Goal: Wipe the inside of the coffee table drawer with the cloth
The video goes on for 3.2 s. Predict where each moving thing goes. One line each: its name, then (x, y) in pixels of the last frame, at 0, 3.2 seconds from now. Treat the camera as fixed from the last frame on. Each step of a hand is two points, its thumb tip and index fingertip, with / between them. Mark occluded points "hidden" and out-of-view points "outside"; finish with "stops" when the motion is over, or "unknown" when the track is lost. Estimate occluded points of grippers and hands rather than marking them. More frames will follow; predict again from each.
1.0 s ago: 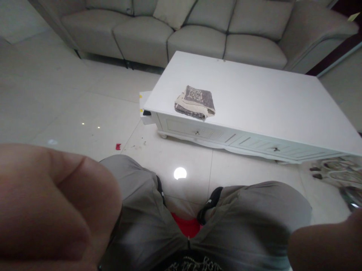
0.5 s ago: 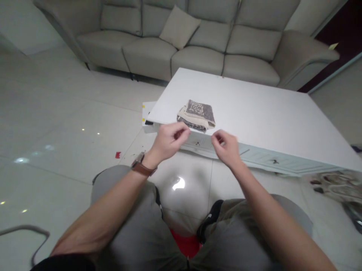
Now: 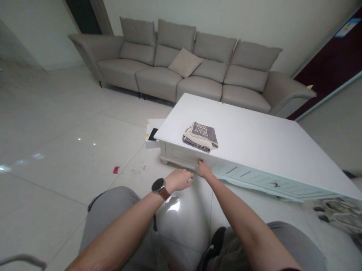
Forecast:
purple and cream patterned cloth: (201, 136) (195, 149)
wooden drawer with white front: (193, 159) (196, 185)
right hand: (197, 170)/(198, 163) (201, 158)/(195, 150)

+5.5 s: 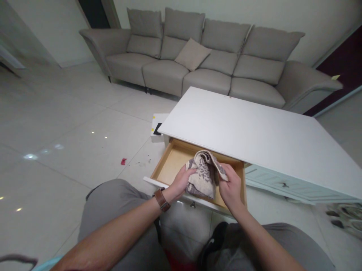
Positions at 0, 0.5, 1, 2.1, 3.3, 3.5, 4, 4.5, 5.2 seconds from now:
purple and cream patterned cloth: (204, 173) (204, 168) (207, 185) (202, 173) (201, 200) (197, 201) (203, 197) (197, 183) (195, 178)
left hand: (198, 170)/(198, 163) (197, 167)/(203, 161) (201, 173)/(204, 171) (196, 167)/(192, 155) (186, 182)/(194, 177) (187, 186)/(195, 179) (183, 188)/(188, 187) (189, 166)/(193, 162) (193, 158)/(195, 156)
right hand: (219, 174)/(212, 166) (201, 182)/(204, 163) (216, 170)/(212, 166) (213, 172)/(211, 166) (213, 187)/(211, 180) (208, 197)/(204, 184) (215, 187)/(217, 187) (220, 174)/(221, 166) (207, 187)/(211, 185)

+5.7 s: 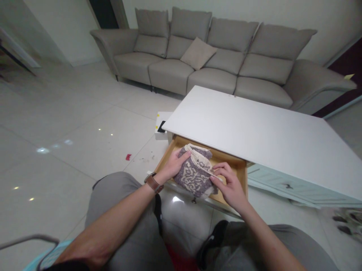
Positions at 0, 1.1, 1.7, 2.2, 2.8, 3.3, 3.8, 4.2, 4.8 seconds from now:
purple and cream patterned cloth: (196, 172) (197, 182) (197, 195) (199, 198) (203, 198) (203, 170) (203, 178) (203, 173) (208, 173)
left hand: (192, 152)/(195, 152) (196, 174)/(198, 159) (202, 187)/(206, 169) (203, 188)/(205, 177) (202, 191)/(207, 174) (201, 170)/(198, 153) (200, 170)/(199, 164) (195, 165)/(191, 159) (192, 200)/(192, 192)
right hand: (211, 176)/(214, 181) (212, 180)/(212, 183) (209, 182)/(207, 184) (210, 179)/(208, 182) (212, 170)/(212, 171) (199, 184)/(203, 166) (211, 177)/(207, 171) (211, 169)/(215, 161) (210, 171)/(217, 162)

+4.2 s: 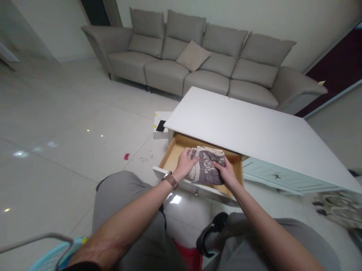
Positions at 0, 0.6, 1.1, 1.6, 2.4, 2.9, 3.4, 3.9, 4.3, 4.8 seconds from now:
purple and cream patterned cloth: (206, 166) (207, 168) (201, 159) (184, 144) (233, 162) (202, 151) (195, 149) (235, 164) (228, 180) (221, 164)
left hand: (198, 158)/(195, 154) (197, 191)/(195, 184) (195, 188)/(193, 186) (194, 188)/(192, 187) (194, 187)/(194, 186) stops
right hand: (213, 162)/(215, 155) (209, 166)/(215, 157) (203, 165)/(199, 156) (181, 148)/(177, 147) (229, 162)/(224, 161) (200, 152)/(196, 151) (192, 150)/(190, 150) (226, 166)/(226, 164) (224, 182)/(225, 179) (217, 171)/(217, 159)

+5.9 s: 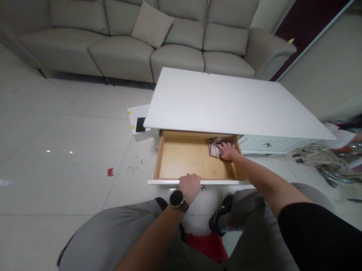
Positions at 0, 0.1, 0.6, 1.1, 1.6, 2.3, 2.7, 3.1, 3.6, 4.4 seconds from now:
purple and cream patterned cloth: (221, 148) (219, 149) (220, 162) (181, 160) (173, 165) (208, 163) (222, 163) (219, 149) (205, 150) (174, 150)
right hand: (218, 156)/(214, 145) (220, 157)/(216, 146) (222, 171)/(215, 159) (181, 170)/(173, 159) (172, 176)/(164, 165) (210, 174)/(201, 161) (225, 173)/(215, 161) (220, 156)/(213, 146) (206, 160)/(198, 148) (170, 162)/(165, 148)

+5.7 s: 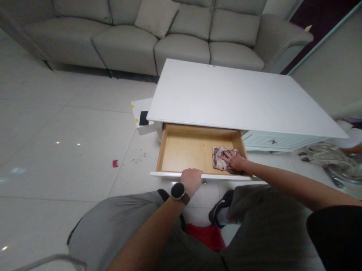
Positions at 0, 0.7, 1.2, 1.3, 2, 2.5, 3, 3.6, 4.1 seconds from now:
purple and cream patterned cloth: (225, 159) (224, 156) (222, 144) stops
right hand: (226, 168)/(218, 156) (225, 165)/(216, 152) (223, 153)/(215, 141) stops

